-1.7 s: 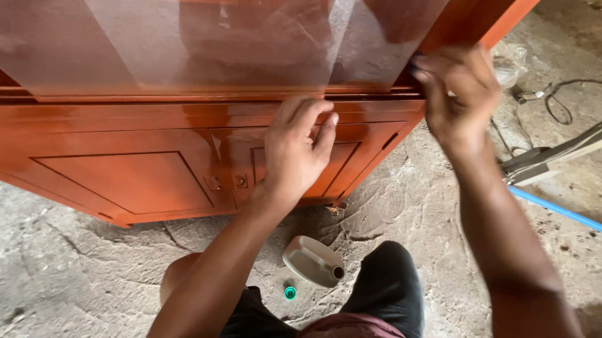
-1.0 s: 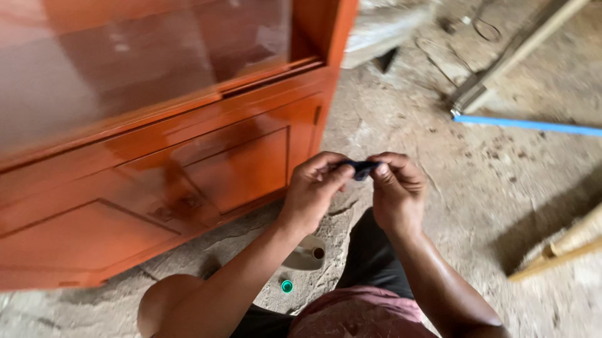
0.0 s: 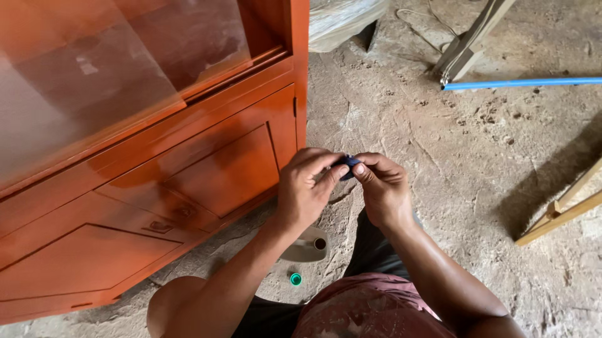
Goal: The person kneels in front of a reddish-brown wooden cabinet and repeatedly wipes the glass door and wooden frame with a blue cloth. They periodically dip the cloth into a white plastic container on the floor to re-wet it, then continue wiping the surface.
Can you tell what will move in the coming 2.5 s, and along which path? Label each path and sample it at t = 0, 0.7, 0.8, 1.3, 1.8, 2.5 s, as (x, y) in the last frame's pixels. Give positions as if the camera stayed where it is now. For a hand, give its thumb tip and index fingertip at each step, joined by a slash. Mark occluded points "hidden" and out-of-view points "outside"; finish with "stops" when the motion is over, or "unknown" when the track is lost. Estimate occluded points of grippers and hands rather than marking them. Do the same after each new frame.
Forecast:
small blue cloth: (347, 166) (302, 105) (271, 70) (237, 27) (243, 33) (252, 41)
left hand: (343, 166)/(340, 156) (270, 136)/(241, 126) (258, 138)/(234, 127) (252, 152)/(228, 133) (252, 156)/(231, 141) (213, 142)/(188, 132)
right hand: (356, 168)/(353, 161) (309, 112)/(306, 102) (279, 81)/(277, 69) (252, 39)/(236, 36) (262, 38)/(246, 30) (260, 42)/(255, 45)

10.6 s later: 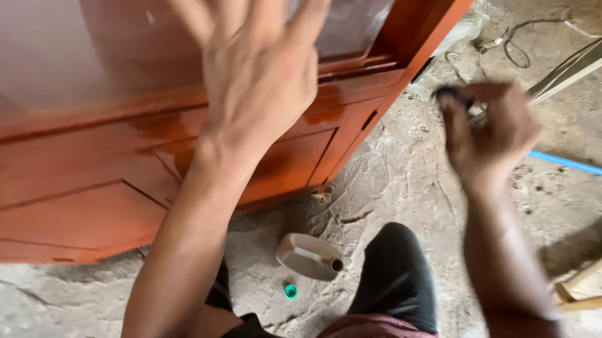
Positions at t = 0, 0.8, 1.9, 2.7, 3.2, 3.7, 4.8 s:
small blue cloth: (450, 95) (341, 188) (375, 9) (364, 37) (376, 37) (362, 37) (336, 43)
left hand: (286, 35)/outside (335, 194)/(333, 184) (331, 165)/(335, 150) (333, 167)/(338, 151) (335, 165)/(340, 150) (348, 159)/(351, 143) (347, 155)/(351, 137)
right hand: (441, 95)/(452, 94) (347, 189)/(346, 180) (384, 31)/(387, 18) (373, 52)/(369, 38) (392, 48)/(388, 34) (372, 39)/(366, 28) (364, 46)/(354, 33)

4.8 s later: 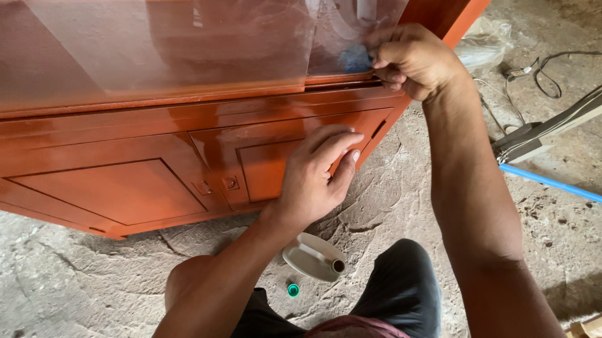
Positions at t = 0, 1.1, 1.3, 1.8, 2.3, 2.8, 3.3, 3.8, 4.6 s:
small blue cloth: (356, 59) (363, 58) (368, 53) (423, 77) (357, 173) (350, 168) (357, 164) (357, 151) hidden
left hand: (355, 152)/(359, 136) (354, 151)/(357, 134) (351, 152)/(354, 135) (356, 160)/(353, 139) (354, 167)/(355, 157) (343, 156)/(348, 156) (355, 168)/(352, 157) (357, 154)/(342, 146) (375, 174)/(361, 150)
right hand: (380, 63)/(371, 51) (379, 67)/(382, 66) (377, 59)/(377, 50) (432, 91)/(427, 95) (366, 175)/(364, 166) (368, 160)/(361, 157) (369, 167)/(363, 160) (372, 155)/(372, 146) (391, 57)/(386, 66)

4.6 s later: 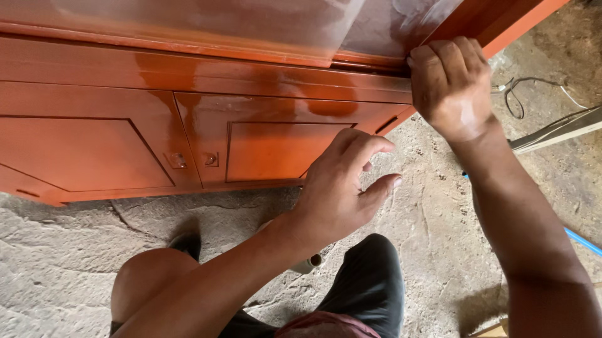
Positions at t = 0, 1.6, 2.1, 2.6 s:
left hand: (398, 179)/(390, 150) outside unknown
right hand: (428, 48)/(420, 57) (418, 60)/(424, 52) stops

